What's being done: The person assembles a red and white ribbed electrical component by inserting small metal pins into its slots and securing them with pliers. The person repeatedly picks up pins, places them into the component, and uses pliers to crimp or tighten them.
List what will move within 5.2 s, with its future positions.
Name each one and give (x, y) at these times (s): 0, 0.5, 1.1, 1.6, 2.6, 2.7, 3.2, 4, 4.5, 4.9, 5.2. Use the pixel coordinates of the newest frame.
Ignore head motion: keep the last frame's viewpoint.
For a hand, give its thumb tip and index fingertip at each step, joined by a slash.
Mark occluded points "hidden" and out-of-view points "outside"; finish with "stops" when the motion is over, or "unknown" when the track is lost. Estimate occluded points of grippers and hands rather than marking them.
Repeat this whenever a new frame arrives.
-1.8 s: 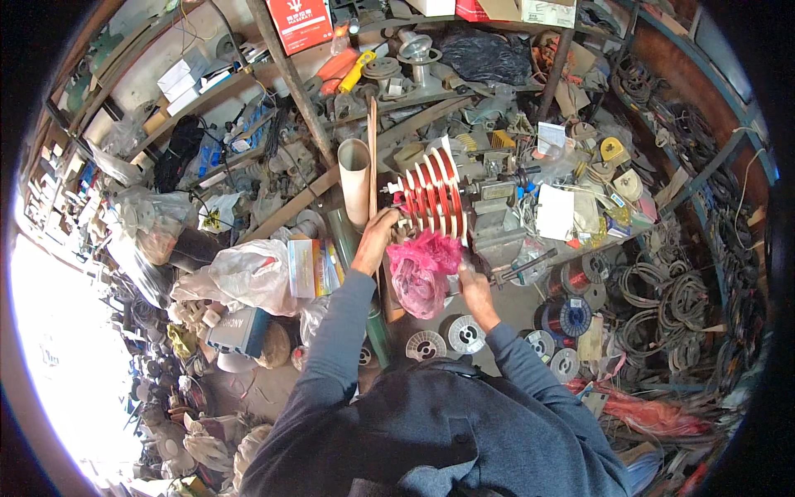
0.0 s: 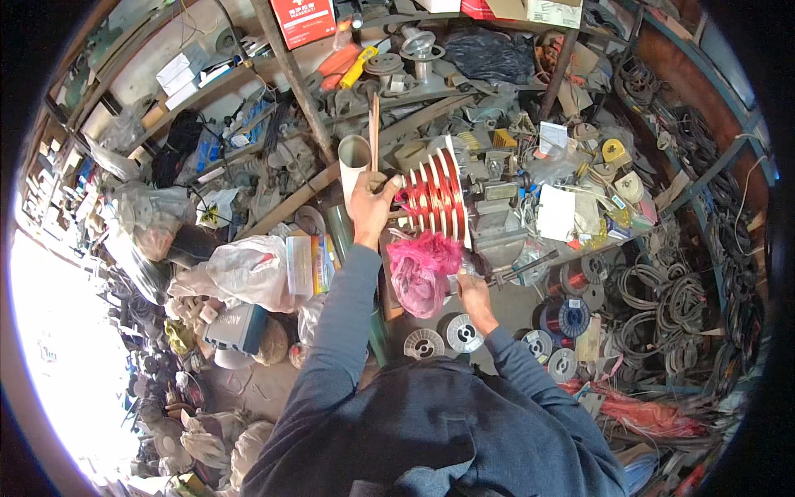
short whitish tie string: hidden hidden hidden hidden hidden hidden (536, 222) (567, 176) (507, 161) (457, 181) (448, 187)
left hand: (395, 183)/(389, 188) (402, 213)/(406, 218) (398, 207)/(405, 208) (395, 182)/(383, 185) (456, 184)/(430, 148) (456, 184)/(430, 148) (447, 182)/(429, 153) (444, 184)/(425, 154) (429, 183)/(412, 161) (436, 188)/(429, 176) (437, 187)/(431, 173)
right hand: (464, 259)/(462, 285) (467, 253)/(466, 275) (462, 258)/(460, 279) (463, 274)/(463, 296) (476, 302)/(476, 302) (495, 305)/(494, 310) (540, 224)/(541, 219) (569, 167)/(568, 167) (510, 155)/(509, 162) (460, 177)/(463, 184) (451, 179)/(459, 182)

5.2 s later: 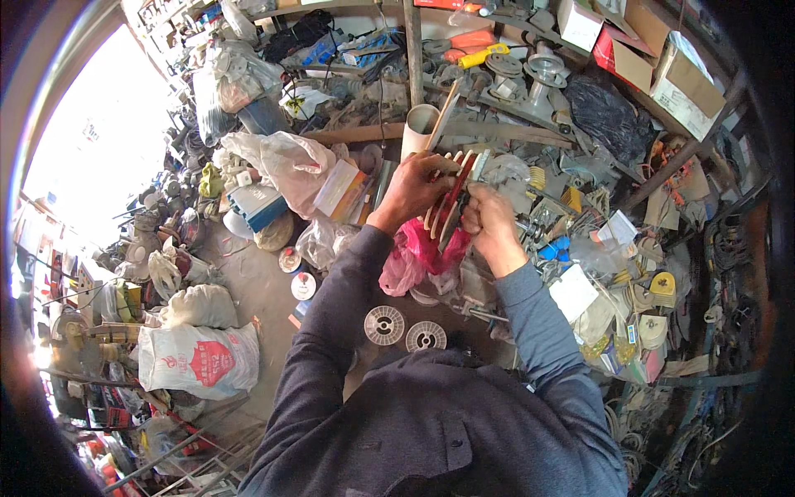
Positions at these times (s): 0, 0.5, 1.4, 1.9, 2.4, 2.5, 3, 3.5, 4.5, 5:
short whitish tie string: (463, 189) (468, 189) (475, 176) (477, 175) (468, 165) (468, 163) (470, 174) (469, 174) stops
left hand: (451, 181)/(455, 167) (454, 181)/(458, 171) (455, 163)/(461, 163) (466, 157)/(466, 165) (469, 182)/(470, 180) (470, 178)/(469, 179) (469, 166)/(471, 172) (467, 173)/(468, 164) (464, 168)/(461, 165) (461, 171)/(461, 160)
right hand: (472, 184)/(476, 192) (478, 183)/(479, 186) (484, 177)/(483, 184) (490, 181)/(496, 181) (476, 161)/(480, 162) (477, 160)/(480, 159) (479, 178)/(487, 180) (473, 183)/(479, 183) stops

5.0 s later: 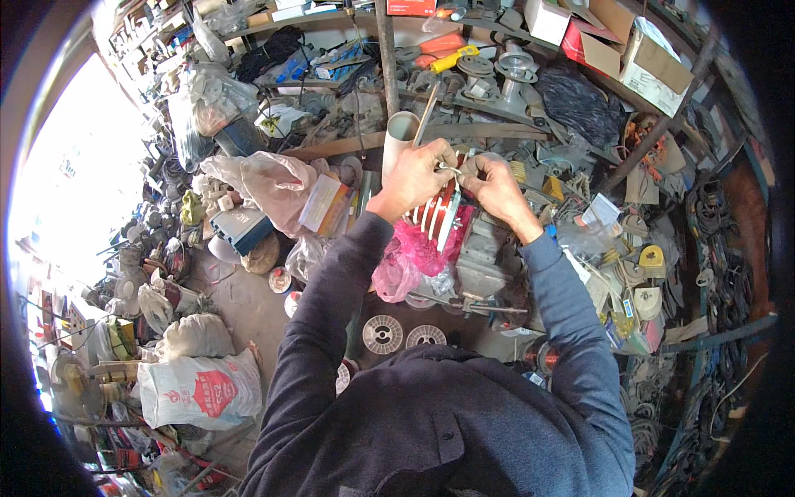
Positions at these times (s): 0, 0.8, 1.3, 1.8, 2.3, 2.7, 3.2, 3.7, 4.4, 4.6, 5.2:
red and white ribbed coil former: (437, 206) (437, 206) (437, 206) (437, 206) (437, 206) (437, 206) (437, 206) (431, 188) (439, 192) stops
short whitish tie string: hidden hidden hidden hidden hidden hidden (538, 270) (594, 242) (444, 177) (433, 188) (435, 195)
left hand: (450, 171)/(449, 161) (453, 176)/(442, 172) (446, 182)/(439, 180) (440, 161)/(439, 168) (471, 190)/(463, 182) (483, 209)/(486, 201) (389, 194)/(386, 198) (402, 185)/(400, 179) (411, 182)/(409, 172) (414, 181)/(417, 158) (436, 202)/(433, 196)
right hand: (461, 177)/(468, 178) (470, 159)/(472, 166) (477, 163)/(477, 166) (465, 164)/(468, 176) (517, 231)/(512, 232) (550, 299)/(548, 302) (538, 272)/(540, 270) (598, 249)/(595, 248) (449, 179)/(460, 185) (454, 191)/(457, 184) (454, 179)/(449, 178)

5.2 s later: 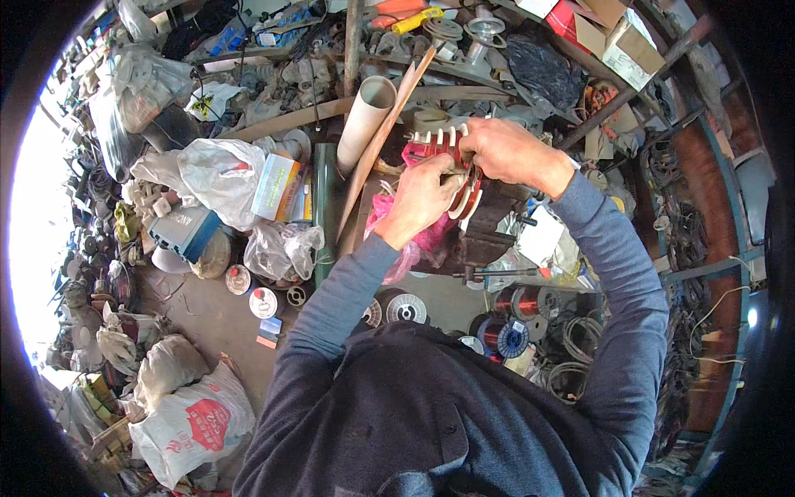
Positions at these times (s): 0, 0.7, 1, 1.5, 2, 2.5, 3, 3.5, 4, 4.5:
short whitish tie string: (457, 171) (464, 166) (474, 164) (486, 172) (484, 172) (487, 172) (482, 167) (474, 162) (461, 148) (464, 153)
left hand: (458, 180)/(451, 172) (463, 178)/(448, 170) (460, 174)/(449, 166) (461, 173)/(453, 165) (454, 168)/(458, 153) (458, 161)/(455, 158) (448, 156)/(445, 155) (467, 144)/(466, 148) (469, 158)/(466, 155) (468, 158)/(462, 153)
right hand: (481, 155)/(473, 154) (481, 157)/(471, 154) (483, 157)/(486, 151) (489, 154)/(486, 165) (498, 143)/(481, 158) (500, 145)/(490, 163) (501, 168)/(511, 170) (486, 171)/(493, 165) (475, 144)/(478, 150) (480, 155)/(483, 154)

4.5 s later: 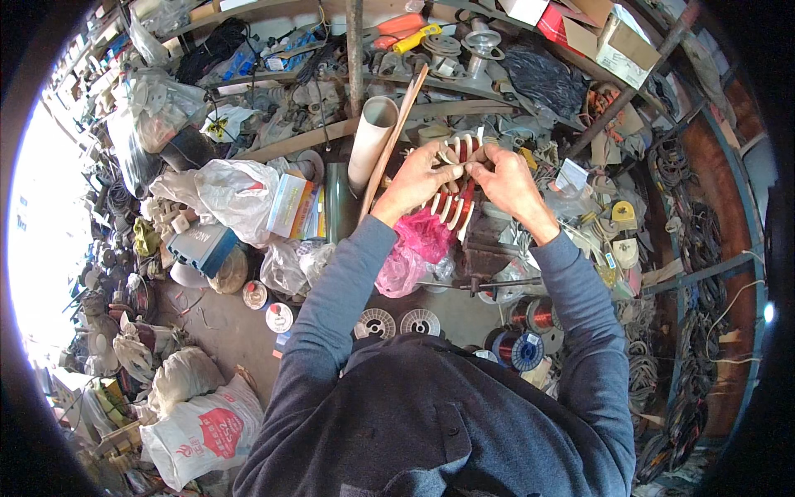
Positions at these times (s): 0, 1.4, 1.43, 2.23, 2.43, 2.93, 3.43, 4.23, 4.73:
short whitish tie string: (457, 165) (455, 171) (454, 171) (456, 179) (456, 172) (477, 167) hidden hidden hidden
short whitish tie string: hidden hidden hidden hidden hidden hidden hidden (533, 238) (587, 212)
left hand: (461, 170)/(455, 166) (455, 174)/(453, 168) (456, 174)/(454, 168) (438, 190)/(432, 189) (441, 184)/(437, 180) (450, 167)/(443, 172) (479, 167)/(476, 161) (469, 166)/(462, 163) (480, 175)/(473, 154)
right hand: (472, 166)/(476, 165) (465, 157)/(460, 162) (466, 156)/(461, 161) (491, 161)/(498, 166) (490, 152)/(495, 161) (482, 151)/(481, 158) (554, 241)/(551, 242) (536, 235)/(535, 235) (594, 212)/(589, 208)

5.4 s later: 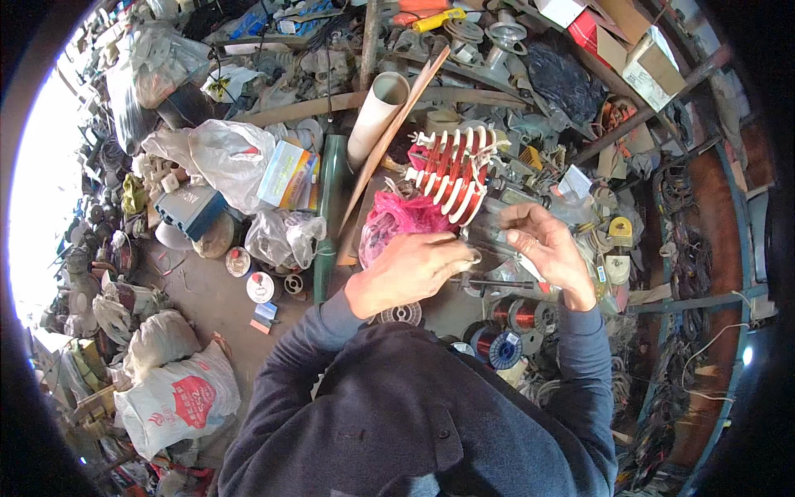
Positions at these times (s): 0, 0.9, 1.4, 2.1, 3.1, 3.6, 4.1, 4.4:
short whitish tie string: (488, 246) (467, 170) (453, 158) (462, 155) (486, 175) stops
left hand: (467, 266)/(466, 257) (447, 180)/(451, 176) (440, 168)/(443, 162) (450, 166)/(445, 149) (449, 165)/(453, 151) (446, 165)/(452, 153) (447, 165)/(454, 153) (451, 158)/(451, 155)
right hand: (506, 240)/(502, 219) (494, 161)/(504, 160) (472, 154)/(479, 150) (474, 158)/(475, 157) (493, 150)/(488, 152) (496, 156)/(490, 161) (505, 149)/(493, 151) (505, 154)/(494, 155)

